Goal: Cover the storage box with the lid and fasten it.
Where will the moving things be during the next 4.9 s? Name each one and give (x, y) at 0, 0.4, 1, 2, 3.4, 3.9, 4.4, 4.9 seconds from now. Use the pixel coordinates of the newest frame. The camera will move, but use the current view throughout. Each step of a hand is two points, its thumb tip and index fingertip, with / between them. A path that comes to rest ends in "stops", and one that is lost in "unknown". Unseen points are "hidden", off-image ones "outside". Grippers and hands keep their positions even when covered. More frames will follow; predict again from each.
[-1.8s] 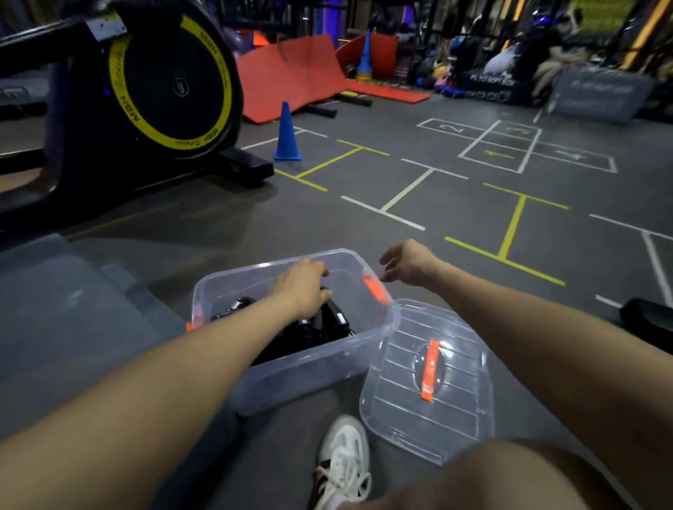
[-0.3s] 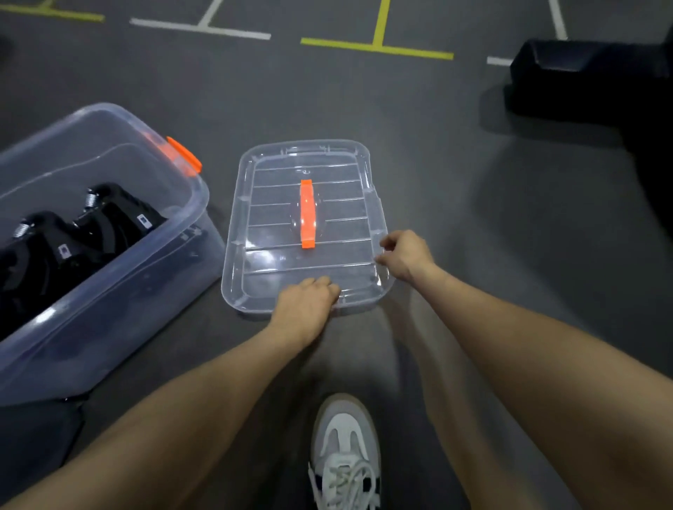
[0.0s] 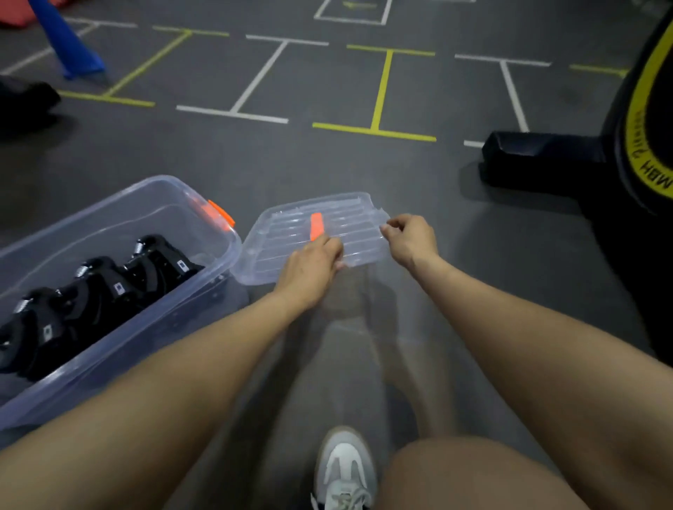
clear plastic lid with orange handle: (313, 237) (296, 191) (103, 253) (79, 276) (66, 279) (86, 279) (82, 280) (79, 275)
left hand: (342, 258)/(336, 257) (281, 156)/(275, 160) outside outside (124, 250)/(102, 226) (170, 263)/(142, 230) (171, 264)/(143, 230) (74, 271)/(59, 244)
right hand: (383, 224)/(387, 224) (330, 94)/(342, 93) (155, 236)/(155, 215) (42, 286)/(51, 274) (159, 207)/(163, 192) (190, 208)/(224, 220) (203, 209)/(216, 218) (100, 240)/(98, 220)

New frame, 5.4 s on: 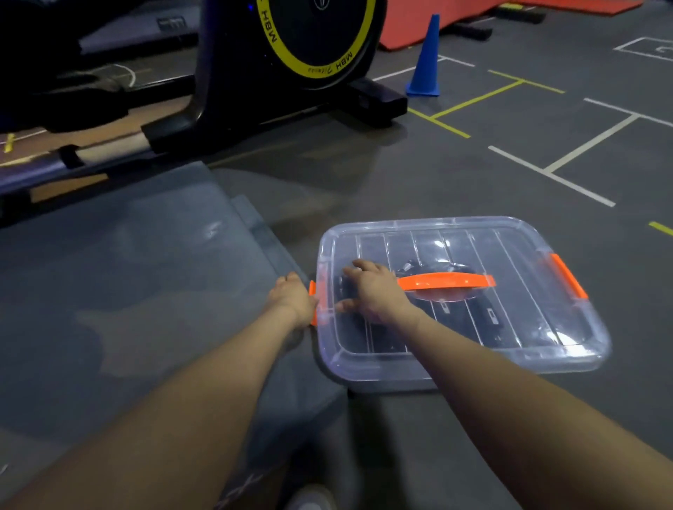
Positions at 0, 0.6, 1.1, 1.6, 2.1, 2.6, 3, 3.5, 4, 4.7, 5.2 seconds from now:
clear plastic lid with orange handle: (452, 291) (452, 290) (452, 290) (452, 291) (449, 293) (448, 294) (443, 284) (404, 235) (403, 231) (374, 241) (364, 233)
clear storage box with orange latches: (447, 308) (447, 308) (447, 308) (447, 308) (447, 308) (446, 321) (440, 310) (399, 261) (398, 255) (372, 268) (363, 258)
left hand: (317, 293)/(292, 284) (317, 302)/(320, 302) (318, 294)/(319, 273) (325, 293)/(326, 287) (347, 292)/(342, 273) (459, 385)/(473, 334) (425, 342)/(466, 323) (351, 284)/(358, 276) (450, 308)/(450, 295) (367, 335)/(358, 310) (353, 314)/(344, 290)
right hand: (335, 306)/(342, 273) (335, 305)/(339, 271) (335, 306)/(340, 277) (335, 304)/(339, 272) (361, 312)/(359, 276) (494, 368)/(482, 313) (491, 362)/(472, 310) (401, 300)/(409, 269) (526, 293)/(486, 271) (407, 337)/(385, 296) (381, 327)/(366, 288)

